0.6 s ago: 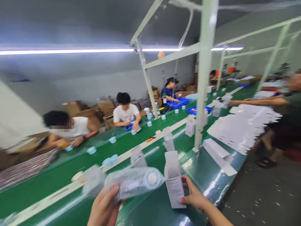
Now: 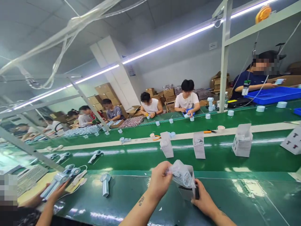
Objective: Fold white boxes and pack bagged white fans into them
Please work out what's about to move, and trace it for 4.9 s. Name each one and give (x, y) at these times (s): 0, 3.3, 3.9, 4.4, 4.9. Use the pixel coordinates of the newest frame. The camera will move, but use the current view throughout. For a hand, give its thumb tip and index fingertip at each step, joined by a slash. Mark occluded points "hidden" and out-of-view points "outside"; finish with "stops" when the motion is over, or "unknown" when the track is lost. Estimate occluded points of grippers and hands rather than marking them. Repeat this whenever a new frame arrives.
white product box: (187, 187) hidden (160, 146) stops
pale blue-white handheld fan: (106, 183) (98, 191) (95, 202) (148, 197) (187, 216)
clear plastic bag: hidden hidden (86, 216) (139, 205) (166, 188)
left hand: (168, 174)/(171, 174) outside (74, 218)/(79, 216) (140, 213)/(141, 201) (173, 201)/(174, 200)
right hand: (195, 203)/(192, 181) (100, 195)/(110, 185) (114, 195)/(109, 209) (150, 186)/(150, 194) (183, 202)/(176, 200)

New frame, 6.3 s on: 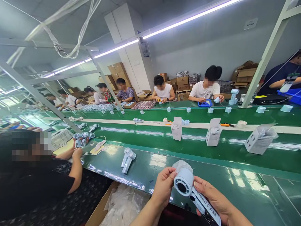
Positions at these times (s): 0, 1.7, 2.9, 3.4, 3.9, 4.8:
pale blue-white handheld fan: (194, 193) (211, 207) hidden hidden (195, 161) (197, 172)
clear plastic bag: (182, 168) (213, 201) hidden hidden (195, 160) (197, 172)
white product box: hidden outside outside (296, 191) (196, 178) (194, 175)
left hand: (176, 170)/(176, 171) (201, 206)/(205, 199) unknown
right hand: (193, 183)/(185, 177) (224, 221)/(228, 221) outside outside (205, 178)/(200, 168) (200, 179)/(195, 158)

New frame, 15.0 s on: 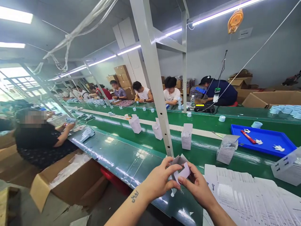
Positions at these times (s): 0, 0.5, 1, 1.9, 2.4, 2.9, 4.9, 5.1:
white folding box: (181, 172) (179, 191) (178, 204) outside (157, 223) outside (115, 153) (115, 153)
left hand: (180, 188)/(178, 170) (180, 191)/(170, 192) (183, 206)/(165, 197) (158, 218)/(152, 205) (142, 201)/(156, 180) (163, 220)/(158, 185) unknown
right hand: (180, 177)/(181, 164) (178, 176)/(184, 176) (175, 181)/(172, 177) outside/(156, 203) outside/(154, 225) outside/(159, 190) (223, 210)/(244, 224) (220, 212)/(236, 220)

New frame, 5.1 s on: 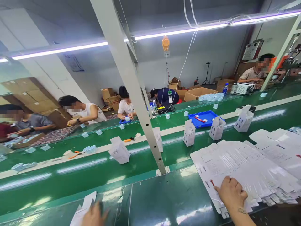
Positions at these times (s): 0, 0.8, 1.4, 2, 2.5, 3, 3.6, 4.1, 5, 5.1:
white folding box: (217, 171) (201, 158) (186, 186) (182, 217) outside (179, 203) (179, 186) (182, 188) (180, 193) (181, 189)
right hand: (217, 184)/(227, 180) (203, 153)/(202, 149) (188, 214)/(182, 158) (224, 223)/(163, 184) outside/(153, 207) outside/(151, 197) (195, 217)/(165, 165) (192, 200)/(178, 164) (187, 210)/(173, 179) (181, 211)/(178, 170)

